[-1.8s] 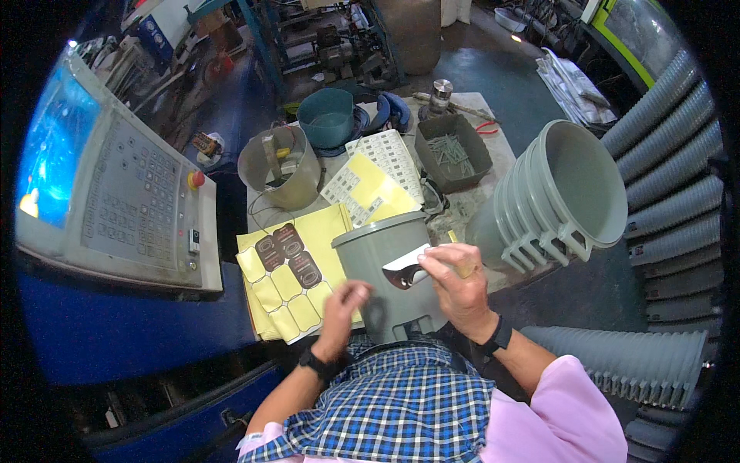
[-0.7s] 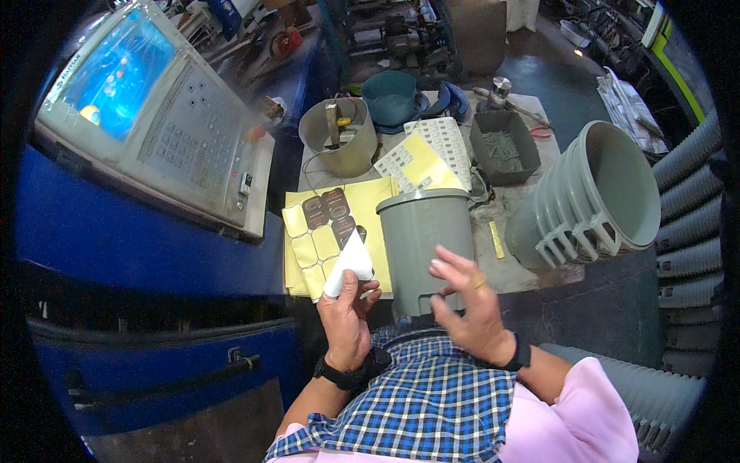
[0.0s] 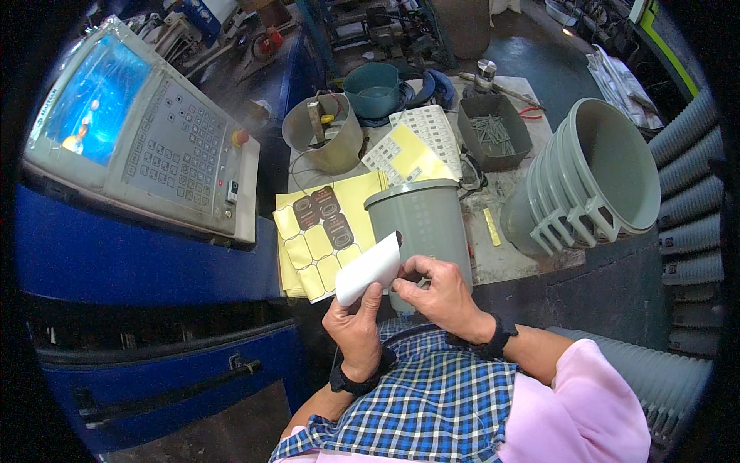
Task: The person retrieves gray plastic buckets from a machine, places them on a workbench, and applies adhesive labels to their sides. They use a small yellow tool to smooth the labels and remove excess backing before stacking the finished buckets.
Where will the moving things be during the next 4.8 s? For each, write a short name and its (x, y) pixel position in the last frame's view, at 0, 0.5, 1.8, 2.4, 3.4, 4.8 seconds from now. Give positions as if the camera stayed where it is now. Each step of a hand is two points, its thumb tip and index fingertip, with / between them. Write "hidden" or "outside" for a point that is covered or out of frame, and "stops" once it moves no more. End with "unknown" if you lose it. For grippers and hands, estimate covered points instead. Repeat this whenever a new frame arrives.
brown product label: (369, 270) (365, 255) (420, 258) (417, 247) stops
left hand: (376, 286)/(366, 271) (358, 263)/(363, 257) (401, 235)/(394, 237) (410, 230)/(401, 226) (419, 227)/(406, 202) (420, 274)/(384, 242)
right hand: (398, 283)/(402, 279) (429, 273)/(423, 257) (431, 271)/(434, 226) (429, 263)/(431, 259) (435, 256)/(448, 248) (432, 220)/(453, 227)

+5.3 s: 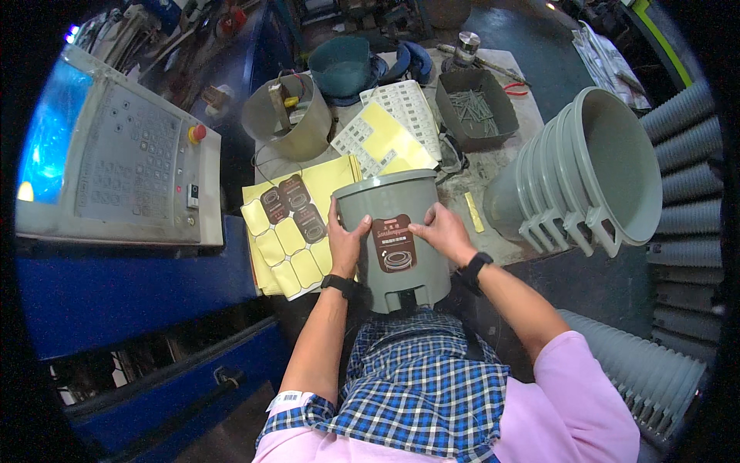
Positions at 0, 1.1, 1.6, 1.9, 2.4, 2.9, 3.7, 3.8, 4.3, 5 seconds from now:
gray plastic bucket: (393, 241) (379, 251) (429, 239) (423, 230) (438, 246) (437, 249) (434, 222) stops
yellow barcode sticker sheet: (382, 144) (382, 144) (382, 144) (382, 144) (383, 142) (393, 151) (354, 111) (353, 118) (347, 151) (324, 194)
left hand: (366, 217)/(334, 199) (272, 243)/(288, 238) (370, 242)/(372, 237) (347, 199)/(350, 197) (381, 175)/(383, 174) (362, 136)/(356, 130) (340, 144)/(341, 134) (336, 150)/(338, 140) (337, 163)/(341, 156) (315, 154)/(325, 174)
right hand: (413, 227)/(431, 223) (475, 248)/(459, 227) (482, 259)/(491, 231) (493, 244)/(498, 228) (502, 258)/(505, 250) (500, 260)/(503, 255) (348, 130)/(353, 117) (346, 137)/(353, 127) (343, 153)/(355, 143) (335, 173)/(350, 167)

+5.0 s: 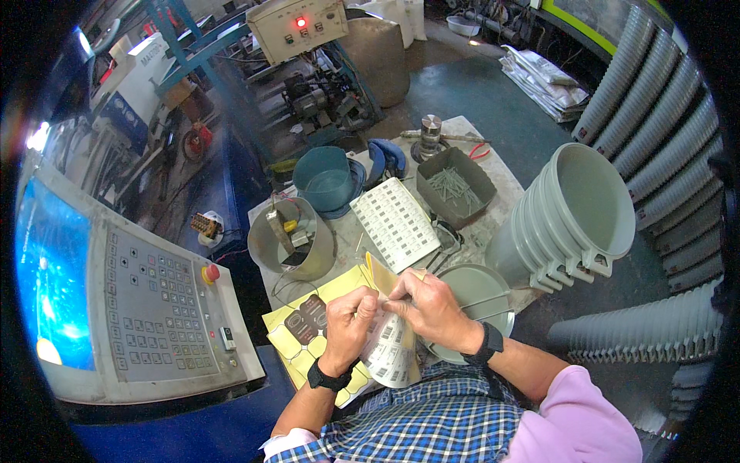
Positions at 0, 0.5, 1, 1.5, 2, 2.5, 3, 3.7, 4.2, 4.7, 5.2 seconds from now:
gray plastic bucket: (474, 307) (474, 307) (474, 307) (474, 307) (474, 307) (474, 307) (474, 307) (487, 360) (573, 398) (665, 186) (627, 162)
yellow barcode sticker sheet: (387, 324) (394, 317) (389, 309) (359, 306) (378, 286) stops
small white barcode sticker: hidden hidden (382, 304) (399, 333) (453, 291) (453, 285) (458, 284) hidden hidden hidden hidden
left hand: (373, 296)/(377, 305) (379, 295)/(382, 294) (371, 297)/(377, 297) (318, 283)/(324, 283) (345, 328)/(336, 323) (461, 311)/(454, 294) (427, 304)/(427, 300) (398, 415)/(389, 402) outside unknown
right hand: (389, 304)/(401, 296) (388, 307)/(394, 284) (390, 306)/(398, 300) (421, 316)/(427, 314) (461, 287)/(465, 280) (463, 279)/(469, 275) (493, 277)/(498, 260) (570, 323)/(559, 317) (562, 339)/(559, 305) (706, 224)/(702, 208) (677, 171)/(676, 156)

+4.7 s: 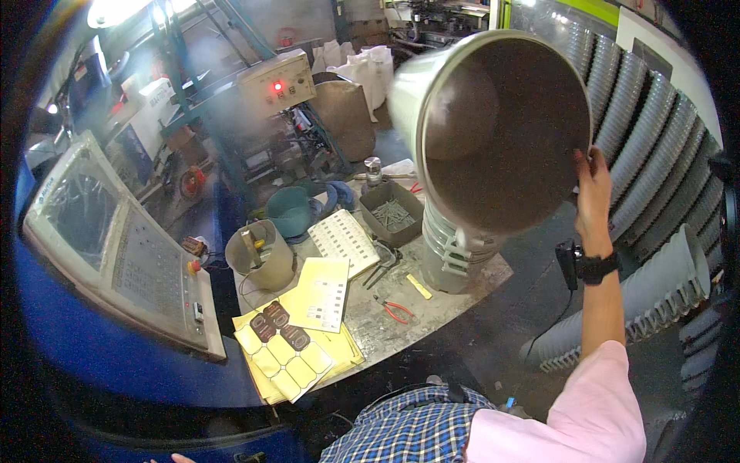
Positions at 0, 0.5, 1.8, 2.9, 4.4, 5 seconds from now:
gray plastic bucket: (491, 133) (500, 146) (485, 185) stops
blue sliding machine door: (173, 446) hidden outside hidden hidden hidden
right hand: (575, 149)/(572, 142) (564, 136)/(568, 127) (494, 274)/(488, 275) (271, 448)/(270, 448) unknown

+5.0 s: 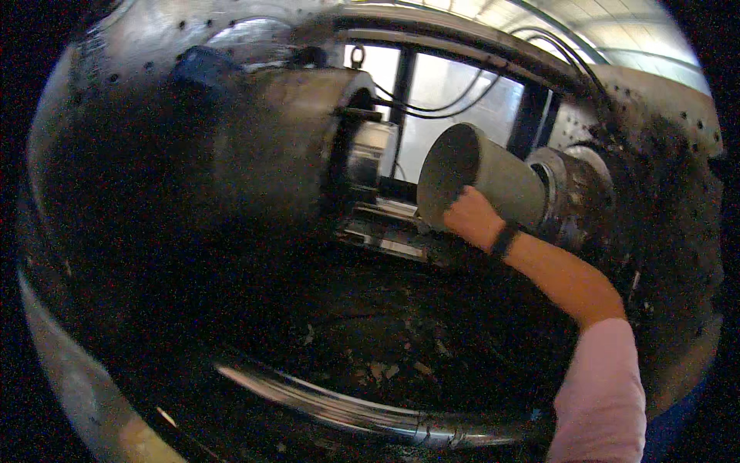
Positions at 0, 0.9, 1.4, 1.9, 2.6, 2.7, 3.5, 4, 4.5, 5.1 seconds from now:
blue sliding machine door: hidden hidden (288, 442) outside (566, 448) (567, 445) (606, 434) (619, 427) (583, 429) (536, 441)
gray plastic bucket: (476, 183) hidden hidden outside outside stops
left hand: (127, 418)/(121, 413) (192, 458)/(187, 450) (314, 447)/(301, 436) outside (527, 455)/outside outside outside/(566, 451) (565, 457)/(555, 462) outside outside
right hand: (451, 220)/(452, 219) outside outside outside outside outside outside unknown

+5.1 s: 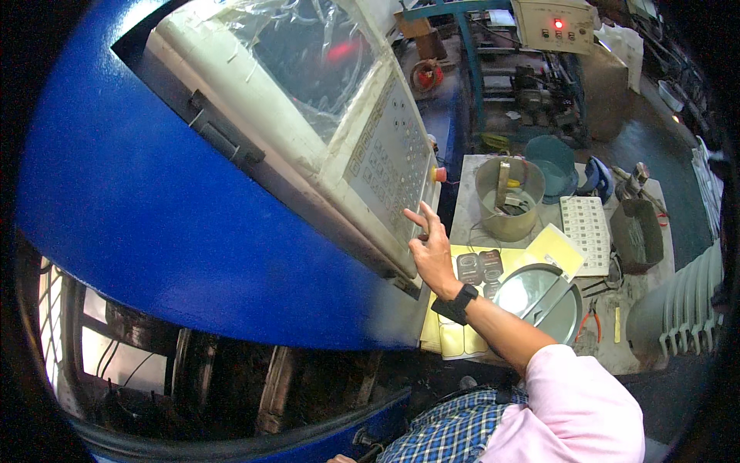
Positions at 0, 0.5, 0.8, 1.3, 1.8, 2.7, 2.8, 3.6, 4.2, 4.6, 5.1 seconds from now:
blue sliding machine door: (266, 447) outside (226, 439) outside stops
orange-handled cutting pliers: (590, 321) (590, 321) (590, 321) (590, 321) (590, 319) (600, 299) (611, 286) (558, 298) (548, 302) (613, 299) (597, 365)
left hand: outside (362, 414)/(365, 421) (361, 393)/(361, 398) (369, 421)/(349, 417) (432, 440)/(423, 434) (512, 369)/(504, 356) (544, 351)/(542, 331) (543, 355)/(564, 337) (540, 299)/(531, 299) (528, 284)/(508, 285) (613, 225)/(608, 220)
right hand: (418, 241)/(424, 202) (454, 312)/(447, 278) (555, 309)/(557, 281) (590, 338)/(589, 335) (575, 329)/(586, 315) (595, 298)/(591, 290) (601, 295)/(595, 279) (563, 300)/(556, 284) (556, 305)/(560, 296) (607, 317)/(609, 316) (580, 378)/(579, 379)

